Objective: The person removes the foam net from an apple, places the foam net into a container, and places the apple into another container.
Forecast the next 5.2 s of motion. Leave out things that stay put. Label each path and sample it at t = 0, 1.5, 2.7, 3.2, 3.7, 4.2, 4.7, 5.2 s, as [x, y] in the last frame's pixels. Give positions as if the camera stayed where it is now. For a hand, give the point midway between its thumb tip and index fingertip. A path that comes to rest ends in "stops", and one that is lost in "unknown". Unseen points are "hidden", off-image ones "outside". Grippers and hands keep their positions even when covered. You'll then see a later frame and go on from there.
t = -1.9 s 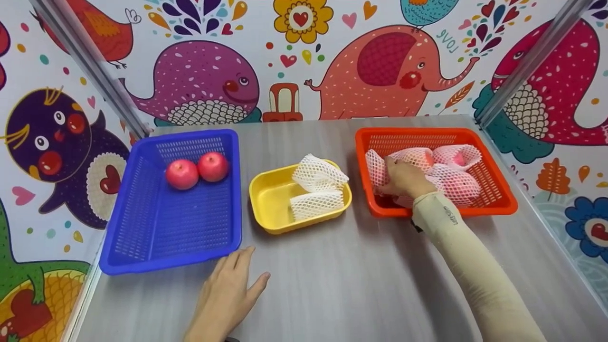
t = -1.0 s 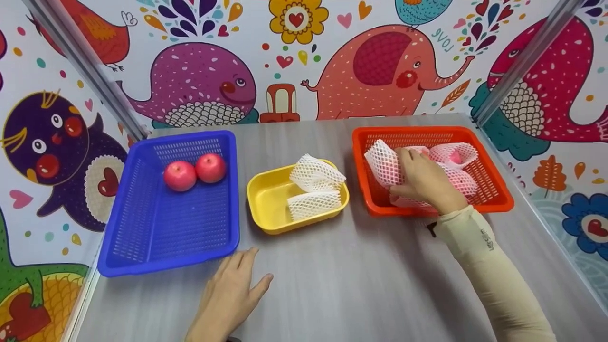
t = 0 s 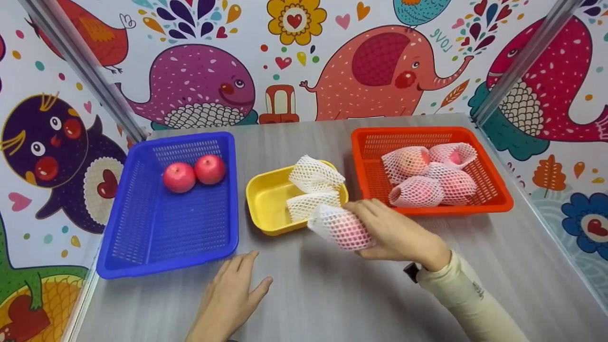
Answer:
red apple: [351, 231] [328, 276] [321, 275] [318, 275] [312, 274] [302, 279] [289, 279] [286, 281]
white foam net: [341, 228] [319, 275] [314, 279] [314, 280] [311, 280] [324, 273] [340, 244] [314, 205]
left hand: [264, 271] [271, 274] [300, 288] [302, 289] [297, 291] [302, 287] [290, 287] [286, 291]
right hand: [348, 235] [330, 277] [317, 279] [315, 278] [333, 275] [353, 260] [369, 245] [344, 204]

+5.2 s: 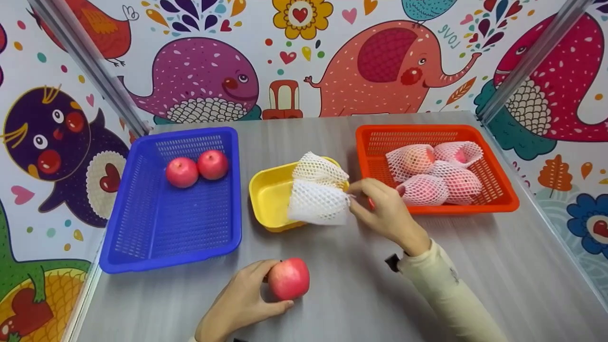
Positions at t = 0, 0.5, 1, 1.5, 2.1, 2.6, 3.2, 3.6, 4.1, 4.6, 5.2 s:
red apple: [289, 278] [288, 280] [284, 280] [287, 279] [289, 277] [269, 255] [200, 181] [208, 180] [210, 187] [215, 197] [209, 215]
white foam net: [318, 202] [288, 181] [285, 187] [268, 186] stops
left hand: [289, 288] [288, 289] [284, 290] [287, 289] [289, 287] [267, 265] [202, 190] [205, 194] [208, 198] [205, 195] [232, 232]
right hand: [348, 202] [310, 174] [311, 180] [333, 201] [351, 234] [354, 237] [357, 240] [354, 242] stops

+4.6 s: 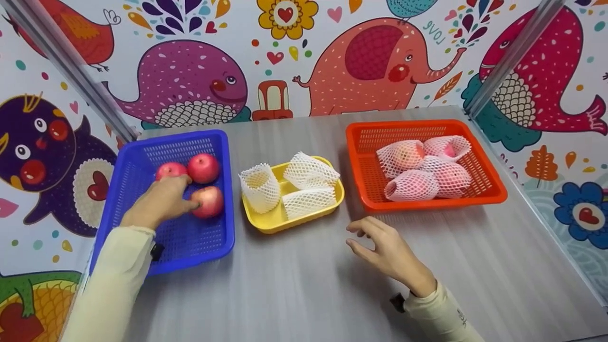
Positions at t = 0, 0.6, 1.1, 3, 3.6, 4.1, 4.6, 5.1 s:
red apple: [207, 201] [201, 220] stops
red-yellow apple: [408, 154] [408, 154] [408, 154] [406, 156] [403, 150] [393, 153] [362, 208] [337, 247]
white foam net: [401, 157] [401, 157] [401, 157] [395, 159] [394, 151] [382, 155] [351, 210] [326, 249]
left hand: [197, 199] [225, 236] [246, 265] [249, 278] [253, 278] [258, 277] [260, 276] [263, 278]
right hand: [348, 241] [347, 243] [346, 245] [403, 155] [401, 151] [392, 158] [359, 212] [333, 249]

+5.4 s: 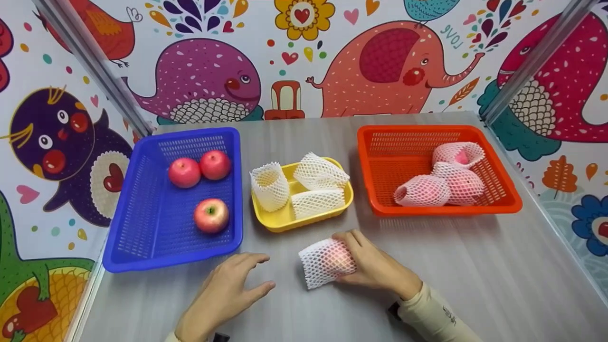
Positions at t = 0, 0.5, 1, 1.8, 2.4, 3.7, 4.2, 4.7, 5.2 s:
red-yellow apple: [337, 259] [344, 260] [341, 255] [332, 257] [324, 267] [311, 267] [309, 272] [296, 266] [284, 268]
white foam net: [326, 262] [333, 263] [330, 257] [319, 259] [312, 269] [303, 270] [309, 272] [320, 267] [335, 255]
left hand: [271, 276] [275, 277] [285, 273] [305, 270] [317, 272] [299, 279] [301, 279] [296, 272] [282, 274]
right hand: [335, 263] [338, 262] [337, 257] [328, 259] [321, 272] [330, 273] [341, 273] [354, 269] [368, 257]

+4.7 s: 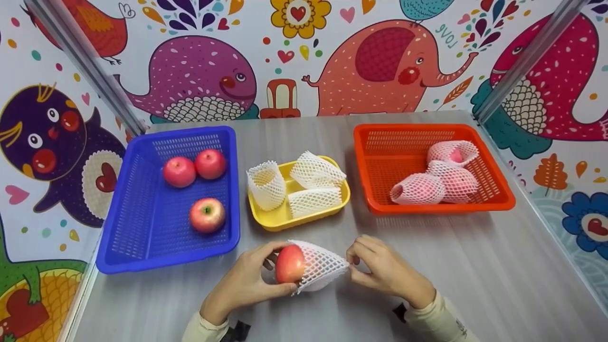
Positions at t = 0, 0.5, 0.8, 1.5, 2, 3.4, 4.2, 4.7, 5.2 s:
red-yellow apple: [294, 265] [282, 268] [281, 272] [279, 277] [279, 278] [260, 254] [201, 184] [210, 184] [212, 188]
white foam net: [318, 266] [333, 254] [329, 230] [278, 194] [280, 202] stops
left hand: [294, 271] [280, 273] [280, 277] [278, 282] [278, 283] [258, 260] [200, 186] [210, 191] [212, 193]
right hand: [351, 268] [366, 255] [365, 234] [303, 197] [308, 209] [354, 241] [358, 250] stops

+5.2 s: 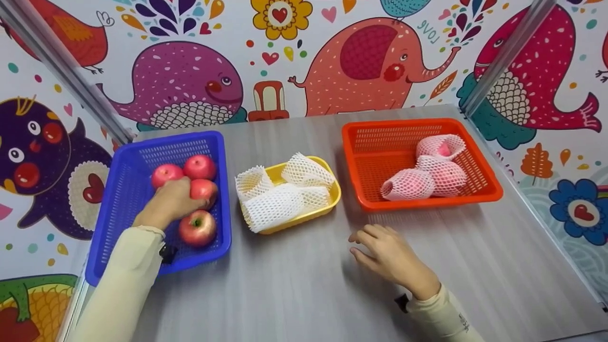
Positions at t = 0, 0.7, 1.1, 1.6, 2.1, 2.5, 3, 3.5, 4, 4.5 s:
apple in white foam net: [408, 185] [408, 185] [408, 185] [408, 185] [408, 185] [404, 185] [400, 186] [394, 184] [387, 176] [359, 209]
left hand: [201, 199] [233, 239] [252, 261] [258, 264] [262, 268] [263, 271] stops
right hand: [351, 251] [348, 253] [347, 254] [352, 249] [391, 205] [410, 185] [397, 191] [392, 189] [389, 181] [360, 216]

